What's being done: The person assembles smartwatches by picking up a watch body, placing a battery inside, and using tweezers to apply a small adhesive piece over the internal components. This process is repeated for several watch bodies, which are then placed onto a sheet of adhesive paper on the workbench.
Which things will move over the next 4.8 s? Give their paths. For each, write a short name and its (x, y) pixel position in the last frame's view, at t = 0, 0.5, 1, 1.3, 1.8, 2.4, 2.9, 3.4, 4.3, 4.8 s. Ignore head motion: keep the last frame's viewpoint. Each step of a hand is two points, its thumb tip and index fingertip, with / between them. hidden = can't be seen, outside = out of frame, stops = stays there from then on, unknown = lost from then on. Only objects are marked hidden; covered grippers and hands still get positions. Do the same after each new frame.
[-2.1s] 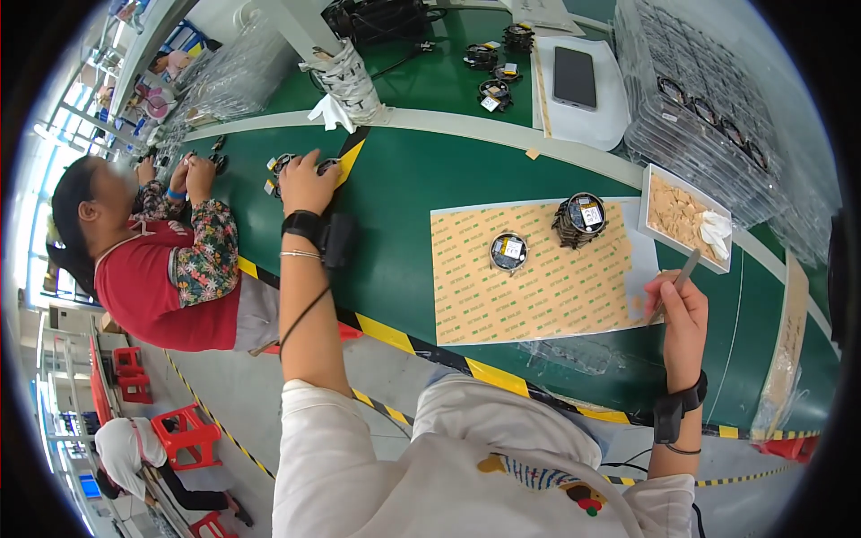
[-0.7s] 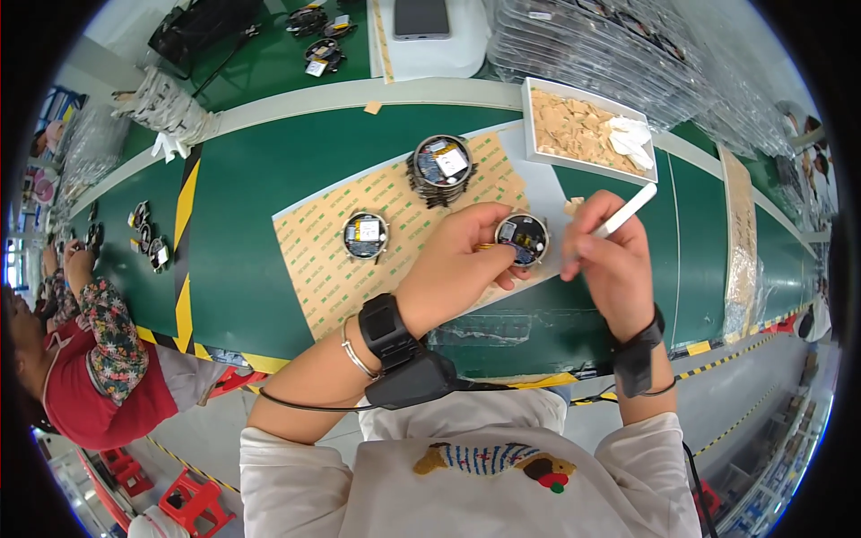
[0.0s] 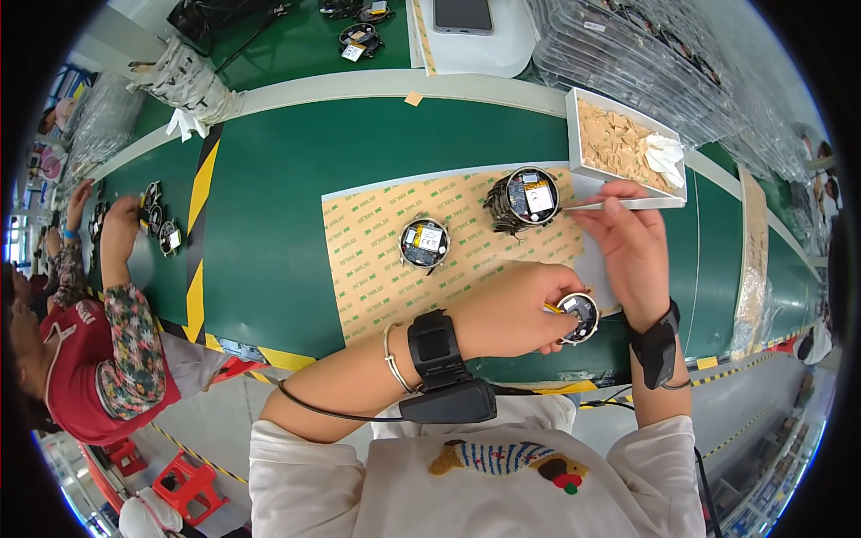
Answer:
metal tweezers: (623, 204) (665, 222) (642, 225) (643, 241) (634, 278) (633, 260) (573, 294) (619, 262) (625, 248) (614, 252)
silver watch body with battery: (574, 317) (570, 318) (559, 286) (559, 281) (550, 276) (549, 268) (570, 255) (561, 263) (568, 273) (571, 289)
small tan adhesive square: hidden hidden (573, 246) (573, 280) hidden hidden hidden hidden hidden hidden
left hand: (571, 319)/(579, 306) (571, 327)/(583, 303) (555, 302)/(568, 267) (552, 298)/(565, 262) (550, 285)/(555, 266) (542, 285)/(558, 251) (548, 260)/(565, 228) (550, 252)/(559, 248) (569, 287)/(559, 264) (579, 304)/(564, 285)
right hand: (614, 203)/(605, 189) (631, 212)/(629, 201) (619, 224)/(619, 220) (624, 244)/(627, 236) (596, 275)/(599, 265) (606, 265)/(606, 254) (564, 282)/(572, 264) (573, 271)/(583, 270) (572, 272)/(593, 268) (568, 289)/(596, 282)

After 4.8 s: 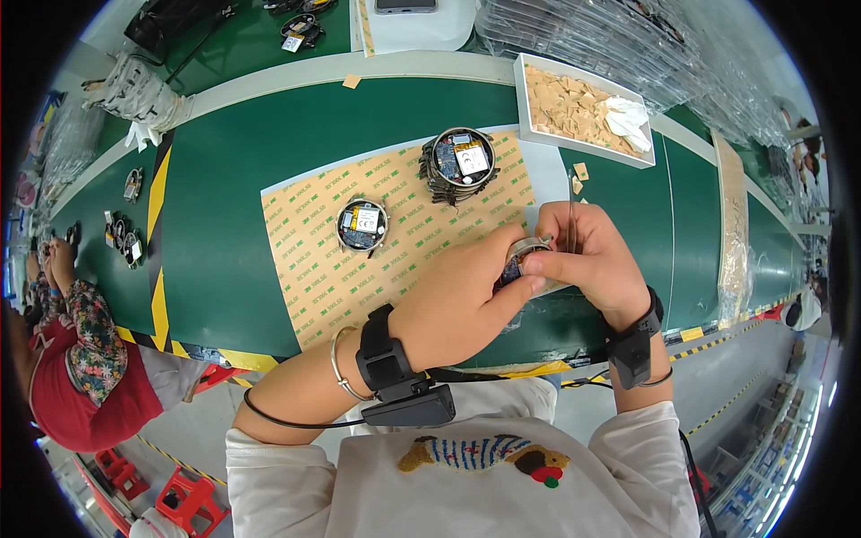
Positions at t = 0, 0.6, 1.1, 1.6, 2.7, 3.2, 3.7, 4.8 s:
metal tweezers: (572, 219) (566, 222) (556, 222) (552, 234) (554, 219) (579, 223) (598, 176) (618, 206)
silver watch body with battery: (526, 262) (517, 255) (517, 256) (516, 263) (363, 222) stops
silver watch body with battery: (132, 249) (132, 249) (132, 249) (132, 249) (135, 232) (153, 227) (233, 237) (528, 230)
left hand: (536, 279)/(519, 260) (534, 274)/(519, 272) (531, 271)/(523, 274) (533, 285)/(523, 254) (145, 243)/(136, 221) (153, 223)/(147, 214) (221, 228)/(214, 217) (511, 222)/(530, 204)
right hand: (522, 263)/(555, 253) (519, 244)/(543, 259) (519, 242)/(524, 261) (518, 257)/(520, 269) (543, 241)/(537, 246) (564, 227)/(546, 231) (591, 167)/(581, 165) (602, 207)/(607, 198)

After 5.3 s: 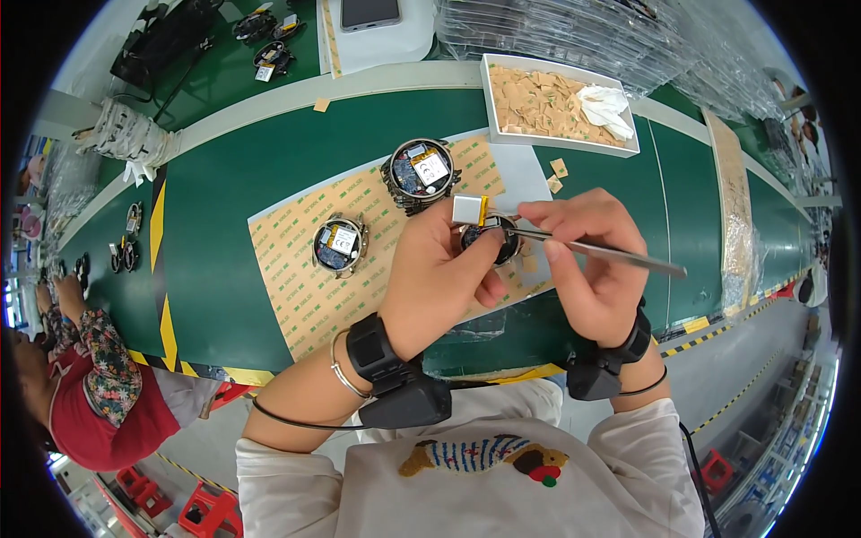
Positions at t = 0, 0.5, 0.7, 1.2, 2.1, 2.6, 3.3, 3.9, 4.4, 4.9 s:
metal tweezers: (592, 250) (585, 245) (586, 246) (619, 204) (559, 218) (555, 219) (532, 218) (512, 226) (570, 209) (568, 160)
silver watch body with battery: (488, 239) (484, 226) (489, 227) (500, 241) (494, 228) (498, 223) (505, 261) (350, 248) (336, 239) (336, 239)
black watch body with battery: hidden hidden hidden hidden (164, 238) (164, 238) (164, 238) (164, 238) (160, 236) (174, 217)
left hand: (494, 238)/(501, 219) (476, 224)/(496, 203) (476, 227)/(499, 200) (480, 239)/(507, 218) (486, 222)/(505, 206) (498, 239)/(507, 199) (509, 279)/(506, 247) (389, 267)/(347, 236) (169, 232)/(155, 221) (175, 220)/(169, 219)
right hand: (551, 243)/(561, 235) (541, 239)/(549, 228) (542, 236)/(549, 225) (574, 212)/(570, 206) (515, 237)/(527, 231) (508, 233)/(522, 229) (499, 268)/(531, 256) (496, 271)/(509, 269) (557, 199)/(545, 221) (547, 159)/(543, 154)

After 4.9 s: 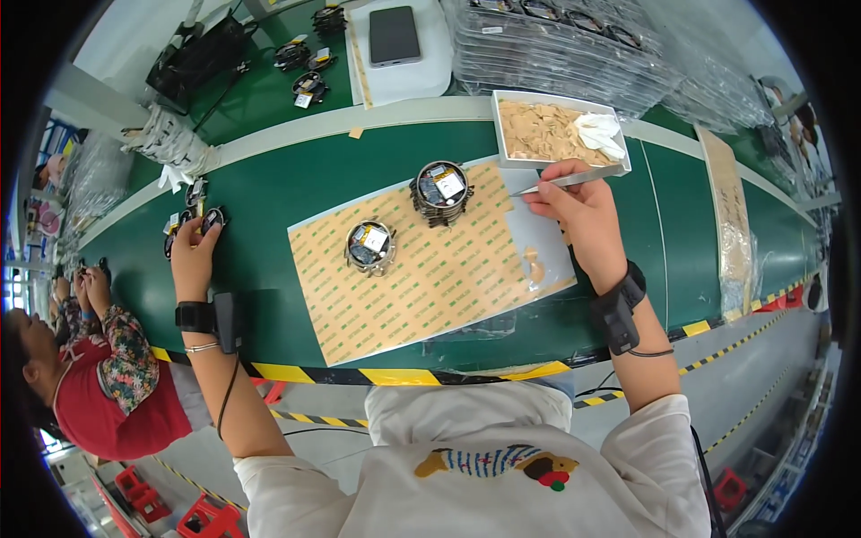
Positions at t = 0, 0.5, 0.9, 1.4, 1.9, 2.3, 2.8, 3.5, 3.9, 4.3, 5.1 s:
metal tweezers: (568, 180) (569, 182) (620, 204) (595, 229) (585, 249) (602, 205) (550, 247) (561, 262) (565, 234) (554, 220) (548, 226)
black watch body with battery: (211, 223) (355, 213) (532, 256) (510, 247) (503, 242) (504, 242) (508, 246) (504, 234) (517, 246) (509, 255) (507, 269)
small tan adhesive square: hidden hidden (562, 240) (531, 242) (502, 243) (536, 235) hidden hidden hidden hidden hidden
left hand: (211, 226)/(205, 225) (342, 205)/(362, 184) (515, 259)/(542, 227) (511, 251)/(520, 226) (495, 248)/(509, 222) (494, 249)/(515, 222) (503, 252)/(521, 235) (502, 240)/(515, 220) (513, 260)/(525, 226) (511, 268)/(510, 251) (506, 290)/(486, 257)
right hand: (549, 180)/(547, 176) (551, 184)/(552, 180) (611, 197)/(608, 196) (556, 232)/(562, 222) (545, 247)/(551, 237) (585, 209)/(587, 202) (531, 254)/(525, 239) (519, 249)/(538, 256) (523, 252)/(539, 247) (524, 254)/(533, 242) (515, 259)/(533, 260)

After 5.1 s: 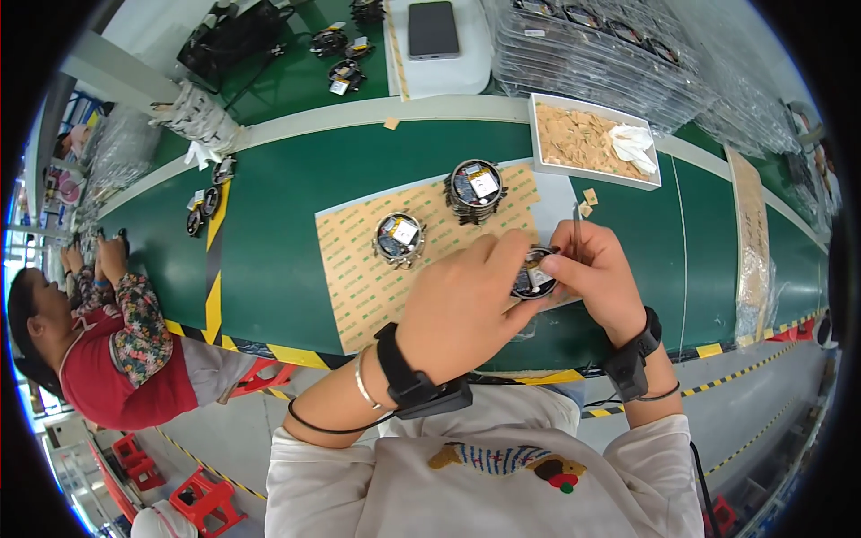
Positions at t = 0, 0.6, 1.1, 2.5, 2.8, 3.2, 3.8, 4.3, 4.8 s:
metal tweezers: (577, 234) (584, 226) (588, 209) (604, 191) (602, 193) (604, 230) (598, 276) (599, 258) (609, 237)
black watch body with battery: (534, 273) (401, 232) stops
black watch body with battery: (195, 221) (195, 221) (210, 190) (528, 251) (529, 246) (524, 241) stops
black watch body with battery: (211, 202) (211, 202) (226, 188) (288, 178) stops
small tan adhesive square: hidden hidden hidden hidden (535, 204) (529, 247) stops
left hand: (530, 294)/(514, 260) (292, 209)/(266, 195) (226, 191)/(214, 196) (520, 251)/(537, 240) (514, 250)/(537, 234) (509, 248)/(529, 235) (525, 254)/(533, 234) (507, 254)/(530, 230) (508, 251)/(530, 236)
right hand: (542, 264)/(559, 266) (563, 239)/(564, 252) (571, 220)/(567, 233) (583, 187)/(588, 186) (587, 187)/(592, 189) (581, 230)/(591, 230) (570, 266)/(577, 266) (567, 256)/(577, 251) (592, 234)/(589, 218)

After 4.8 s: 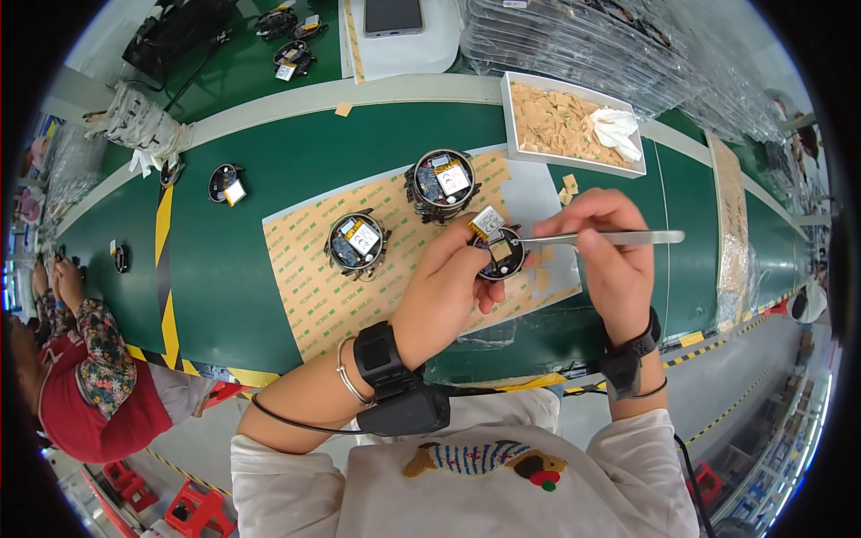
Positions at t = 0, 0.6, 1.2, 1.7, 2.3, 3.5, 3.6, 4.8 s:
metal tweezers: (599, 238) (601, 250) (574, 265) (563, 272) (576, 244) (547, 260) (545, 258) (548, 268)
black watch body with battery: (498, 252) (497, 249) (503, 246) (501, 245) (514, 260) (509, 283) (507, 282) (375, 251)
small tan adhesive square: (500, 250) (509, 268) hidden hidden hidden hidden hidden hidden
left hand: (481, 253)/(505, 234) (479, 249)/(502, 233) (494, 251)/(515, 233) (500, 252)/(512, 242) (518, 278)/(512, 268) (514, 299)/(501, 286) (513, 297)/(505, 282) (401, 266)/(350, 215)
right hand: (579, 235)/(576, 217) (579, 250)/(577, 240) (525, 258)/(536, 250) (514, 258)/(528, 262) (521, 262)/(541, 252) (506, 289)/(525, 288) (506, 285)/(525, 286) (511, 286)/(517, 298)

